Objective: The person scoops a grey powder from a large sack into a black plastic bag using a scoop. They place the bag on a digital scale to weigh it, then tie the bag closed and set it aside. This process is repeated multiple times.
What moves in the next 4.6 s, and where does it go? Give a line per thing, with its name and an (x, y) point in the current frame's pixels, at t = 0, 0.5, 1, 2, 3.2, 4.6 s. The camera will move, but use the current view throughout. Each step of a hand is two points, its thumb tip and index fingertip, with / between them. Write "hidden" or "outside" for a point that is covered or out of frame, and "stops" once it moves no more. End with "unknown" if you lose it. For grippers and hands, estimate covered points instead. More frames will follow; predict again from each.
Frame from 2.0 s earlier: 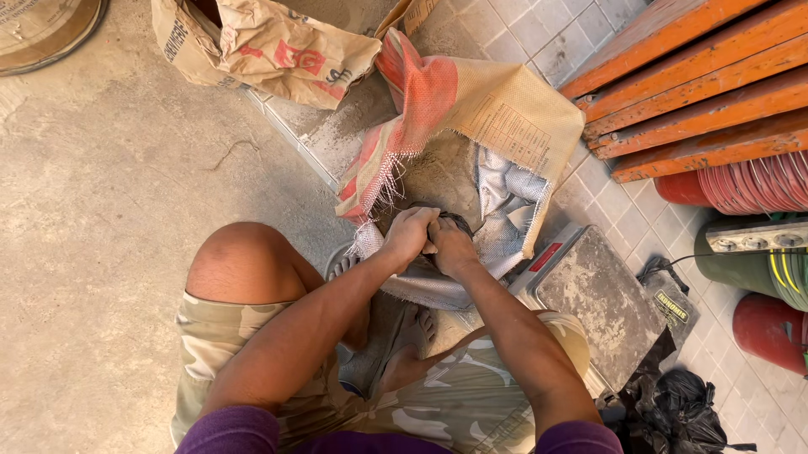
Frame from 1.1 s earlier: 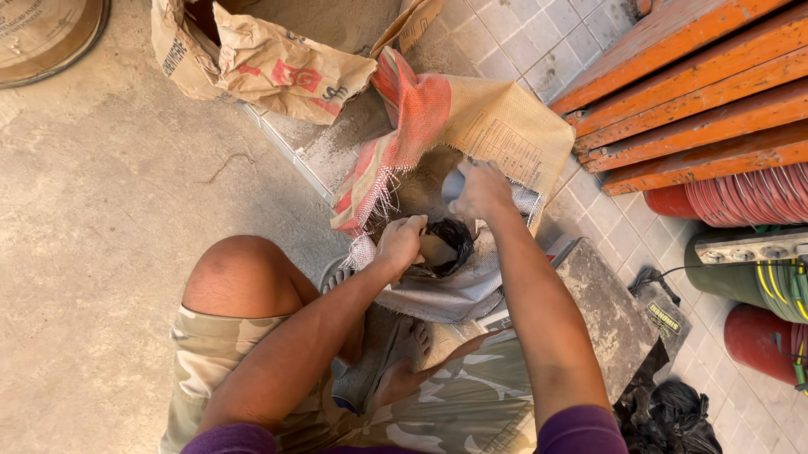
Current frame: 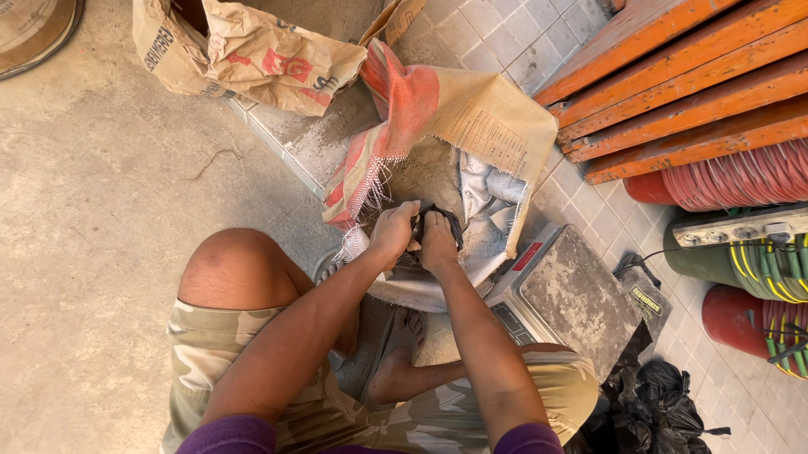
grey plastic scoop cup: (422, 227) (445, 218) (432, 173) (406, 233) (461, 209) (469, 215)
open black plastic bag: (436, 230) (420, 240) (431, 236) (434, 235) (433, 241) (651, 322)
left hand: (415, 203)/(417, 211) (404, 196)/(407, 204) (410, 200)/(409, 208) (419, 200)/(417, 204) (431, 228)/(424, 224) (720, 298)/(703, 283)
right hand: (418, 244)/(426, 219) (428, 244)/(456, 206) (433, 192)/(437, 163) (406, 239)/(416, 219) (465, 205)/(473, 221) (683, 328)/(685, 334)

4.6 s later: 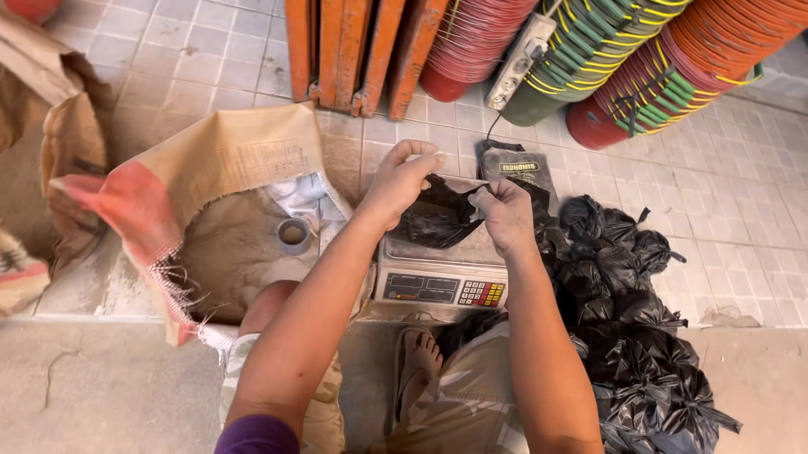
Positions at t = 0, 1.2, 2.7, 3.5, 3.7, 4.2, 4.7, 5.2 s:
grey plastic scoop cup: (293, 236) (293, 236) (287, 240) (269, 242) (284, 237) (280, 257) (304, 271) (291, 288)
open black plastic bag: (437, 214) (485, 209) (262, 286) (235, 303) (231, 307) (255, 298) (259, 293) (265, 291)
left hand: (441, 162)/(434, 158) (481, 198)/(470, 193) (258, 293)/(260, 295) (239, 291)/(244, 289) (239, 288)/(242, 287) (230, 271)/(230, 270) (237, 281)/(239, 279) (237, 279)/(251, 277)
right hand: (471, 195)/(477, 198) (494, 214)/(516, 209) (285, 259)/(295, 222) (269, 264)/(254, 232) (283, 243)/(277, 224) (253, 276)/(262, 243) (303, 287)/(288, 265) (280, 304)/(267, 283)

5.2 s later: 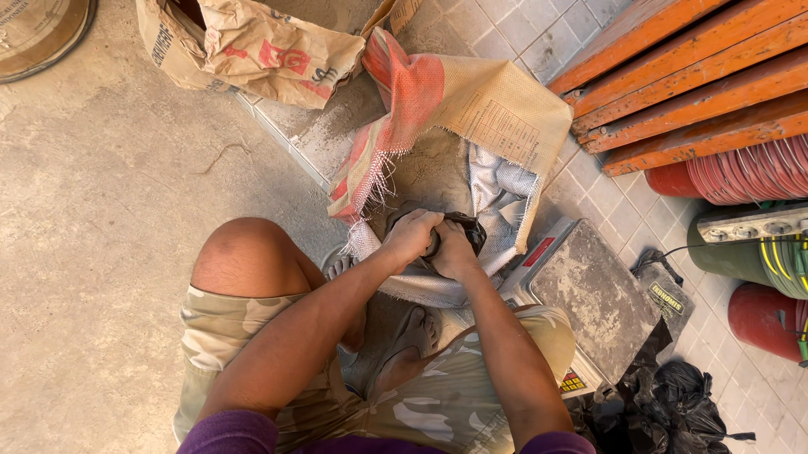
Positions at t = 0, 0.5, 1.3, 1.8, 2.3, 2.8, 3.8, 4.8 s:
grey plastic scoop cup: (433, 241) (480, 212) (466, 219) (459, 215) stops
open black plastic bag: (441, 238) (433, 248) (441, 248) (443, 250) (460, 249) (592, 284) (662, 338) (665, 338)
left hand: (436, 215)/(433, 216) (439, 216)/(418, 215) (441, 236)/(424, 225) (440, 237)/(424, 227) (462, 236)/(451, 229) (664, 258)/(624, 213) (684, 338)/(664, 319) (696, 313)/(688, 312)
right hand: (428, 252)/(430, 226) (461, 238)/(478, 190) (446, 227)/(475, 231) (435, 261)/(460, 260) (503, 233)/(497, 246) (653, 269)/(646, 286) (663, 344)/(691, 355) (692, 334)/(686, 332)

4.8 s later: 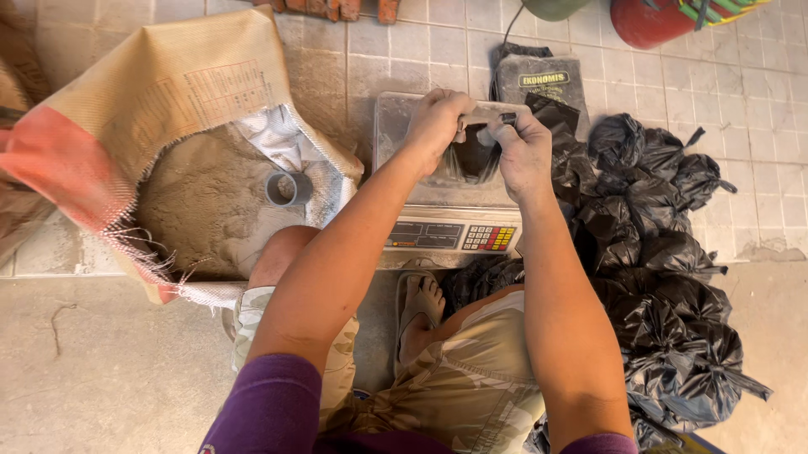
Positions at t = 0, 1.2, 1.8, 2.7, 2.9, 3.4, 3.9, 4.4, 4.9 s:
grey plastic scoop cup: (288, 189) (284, 189) (226, 193) hidden hidden (224, 208) (225, 176) (268, 184) (268, 184)
open black plastic bag: (472, 149) (206, 261) (197, 273) (189, 269) (193, 269) (197, 275) (193, 270) (195, 275) (227, 256)
left hand: (470, 103)/(464, 108) (199, 259)/(199, 245) (172, 264)/(179, 258) (164, 255)/(170, 251) (162, 252)/(168, 247) (142, 258)/(156, 259) (152, 265)/(166, 265) (159, 266)/(177, 263) (135, 238)/(159, 237)
right hand: (492, 123)/(487, 125) (283, 207)/(279, 171) (207, 185)/(205, 180) (274, 251)/(259, 232) (252, 254)/(247, 238) (228, 241)/(195, 193) (218, 212)/(211, 162) (266, 195)/(279, 180) (266, 198)/(265, 200)

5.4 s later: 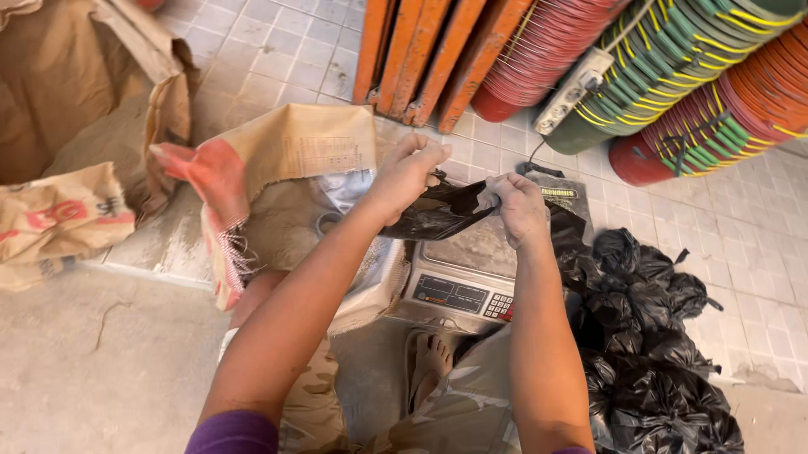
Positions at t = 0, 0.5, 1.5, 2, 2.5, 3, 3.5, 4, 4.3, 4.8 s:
grey plastic scoop cup: (330, 224) (330, 224) (330, 224) (330, 224) (330, 224) (330, 224) (328, 228) (333, 217) (333, 282) (335, 260)
open black plastic bag: (437, 209) (533, 237) (536, 228) (509, 213) (351, 251) (316, 274) (318, 275) (306, 281) (294, 289) (295, 279)
left hand: (443, 150)/(438, 156) (555, 193)/(538, 194) (536, 211)/(518, 200) (499, 177)/(495, 183) (334, 224)/(327, 227) (310, 256)/(308, 258) (308, 259)/(314, 263) (287, 256)/(287, 265) (275, 256)/(282, 262) (279, 257)/(291, 263)
right hand: (487, 180)/(485, 187) (567, 225)/(565, 233) (545, 221)/(567, 221) (539, 199)/(540, 203) (381, 225)/(381, 225) (347, 245)/(344, 217) (324, 248)/(317, 214) (330, 240)/(330, 205) (306, 292)/(307, 272) (338, 292)/(330, 275)

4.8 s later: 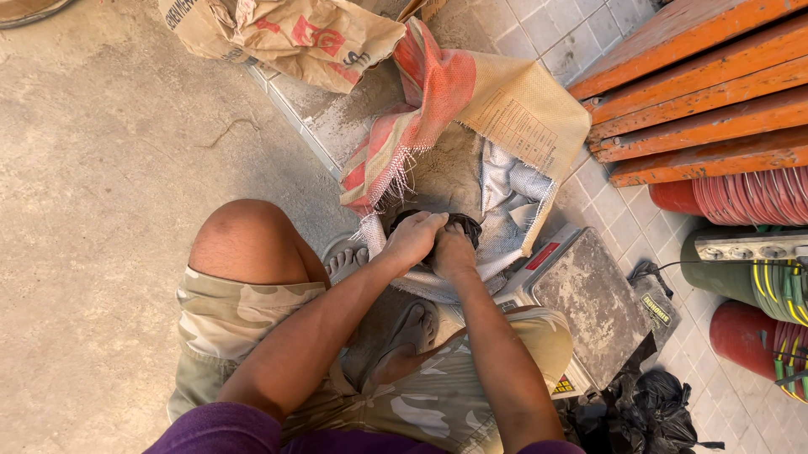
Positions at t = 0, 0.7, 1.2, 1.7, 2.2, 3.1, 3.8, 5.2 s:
grey plastic scoop cup: (462, 231) (482, 207) (491, 176) (475, 218) (466, 214) stops
open black plastic bag: (442, 236) (441, 243) (436, 244) (442, 248) (456, 254) (671, 346) (667, 350) (675, 351)
left hand: (451, 211)/(441, 214) (441, 203)/(429, 208) (441, 208)/(423, 214) (447, 219)/(428, 219) (455, 218)/(435, 208) (725, 323)/(699, 322) (685, 342)/(677, 336) (714, 358)/(690, 325)
right hand: (434, 253)/(435, 232) (473, 230)/(489, 189) (477, 200)/(503, 164) (475, 210)/(494, 219) (499, 246)/(491, 255) (710, 352)/(706, 356) (667, 355)/(675, 362) (675, 356)/(690, 365)

